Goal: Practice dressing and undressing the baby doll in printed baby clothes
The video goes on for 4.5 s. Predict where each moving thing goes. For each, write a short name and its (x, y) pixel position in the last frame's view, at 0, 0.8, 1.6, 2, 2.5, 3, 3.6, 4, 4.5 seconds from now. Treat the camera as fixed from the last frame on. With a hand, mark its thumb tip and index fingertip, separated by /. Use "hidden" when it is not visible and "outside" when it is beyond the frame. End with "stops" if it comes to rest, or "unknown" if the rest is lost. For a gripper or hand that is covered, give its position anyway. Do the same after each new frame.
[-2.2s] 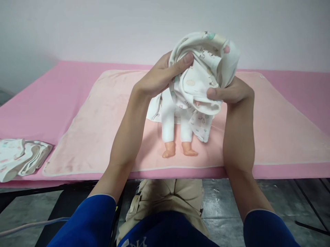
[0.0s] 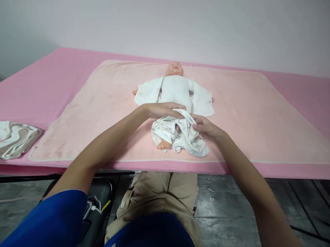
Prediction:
left hand: (187, 121)/(183, 120) (181, 123)/(182, 123) (179, 130)/(180, 129) (177, 130)/(182, 130) (183, 129)/(186, 129) (180, 133)/(180, 134) (176, 136)/(179, 134) (182, 134)/(183, 135) (181, 140)/(182, 134)
right hand: (191, 128)/(185, 125) (185, 140)/(182, 133) (189, 117)/(181, 116) (193, 118)/(181, 120) (191, 118)/(183, 119) (195, 117)/(186, 127) (193, 131)/(189, 142) (205, 145)/(205, 152) (188, 132)/(190, 127)

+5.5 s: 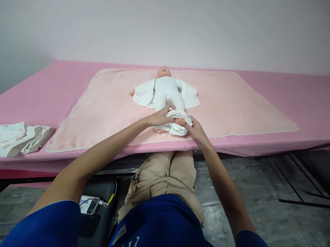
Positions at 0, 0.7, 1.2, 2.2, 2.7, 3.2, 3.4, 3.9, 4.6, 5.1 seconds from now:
printed baby pants: (175, 123) (167, 109) (166, 109) (162, 105) (162, 104) (162, 104) (163, 101) (156, 93) (159, 105) (162, 104)
left hand: (177, 121)/(174, 111) (171, 102)/(168, 105) (159, 97)/(153, 101) (154, 80)/(150, 90) (157, 76)/(155, 83) (156, 78)/(152, 87) (157, 75)/(154, 81) (148, 123)/(146, 118) (144, 135)/(142, 131) (172, 129)/(166, 130)
right hand: (182, 122)/(182, 120) (172, 100)/(175, 104) (175, 94)/(183, 101) (172, 81)/(176, 90) (167, 81)/(173, 87) (172, 82)/(173, 90) (176, 74)/(181, 82) (159, 124)/(155, 120) (173, 126)/(174, 124) (179, 128)/(182, 124)

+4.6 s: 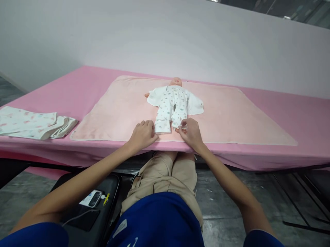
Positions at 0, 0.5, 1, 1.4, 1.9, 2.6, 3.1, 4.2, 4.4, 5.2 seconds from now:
printed baby button shirt: (175, 97) (175, 97) (175, 97) (175, 97) (175, 97) (175, 97) (174, 99) (174, 98) (174, 100) (173, 105)
left hand: (155, 133)/(153, 131) (179, 131)/(174, 132) (174, 136)/(170, 136) (173, 134)/(172, 134) (171, 136)/(169, 131) (155, 133)/(155, 132) (159, 112)/(159, 109) (172, 100)/(172, 97) (158, 105)/(158, 103) (175, 95)/(173, 97)
right hand: (181, 128)/(182, 126) (186, 130)/(188, 128) (191, 136)/(189, 135) (187, 134)/(187, 134) (191, 138)/(192, 136) (174, 131)/(172, 131) (190, 112)/(190, 111) (177, 98)/(179, 98) (184, 107)/(186, 107) (178, 93)/(179, 93)

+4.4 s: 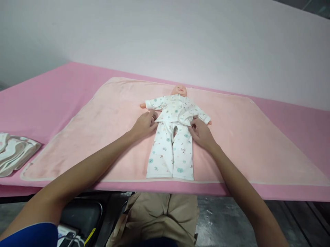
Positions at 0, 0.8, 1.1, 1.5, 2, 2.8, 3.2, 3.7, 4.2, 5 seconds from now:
left hand: (156, 123)/(155, 120) (179, 111)/(176, 113) (177, 111)/(174, 113) (178, 111)/(176, 113) (182, 112)/(177, 114) (178, 112)/(175, 112) (178, 113)/(175, 111) (179, 103)/(175, 104) (179, 104)/(177, 106) (182, 102)/(180, 105)
right hand: (189, 128)/(192, 128) (182, 111)/(184, 109) (181, 110)/(184, 109) (180, 110)/(181, 110) (177, 111)/(184, 112) (179, 110)/(183, 112) (184, 105)/(183, 104) (182, 101)/(183, 99) (180, 103)/(182, 102) (179, 104)/(184, 101)

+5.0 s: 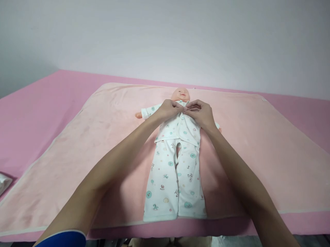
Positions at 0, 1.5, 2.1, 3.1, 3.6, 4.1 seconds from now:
left hand: (186, 109)/(183, 113) (183, 99)/(183, 100) (183, 100)/(181, 102) (181, 103)/(180, 102) (181, 103)/(180, 104) (180, 101)/(176, 98)
right hand: (183, 112)/(188, 107) (182, 103)/(185, 100) (180, 104)/(185, 99) (183, 103)/(185, 100) (180, 102)/(186, 101) (184, 101)/(187, 100)

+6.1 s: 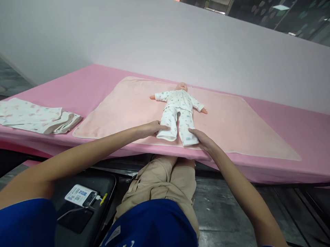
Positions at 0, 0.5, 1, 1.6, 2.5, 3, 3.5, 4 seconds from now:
left hand: (173, 132)/(170, 131) (166, 132)/(167, 125) (184, 98)/(178, 97) (180, 99)/(177, 100) (181, 95)/(175, 95) (179, 96)/(176, 97) (180, 95)/(175, 94) (180, 96)/(174, 94)
right hand: (188, 128)/(186, 130) (189, 126)/(192, 123) (182, 97)/(182, 101) (179, 98)/(181, 101) (180, 93)/(182, 96) (179, 93)/(182, 97) (180, 94)/(182, 96) (182, 94)/(182, 95)

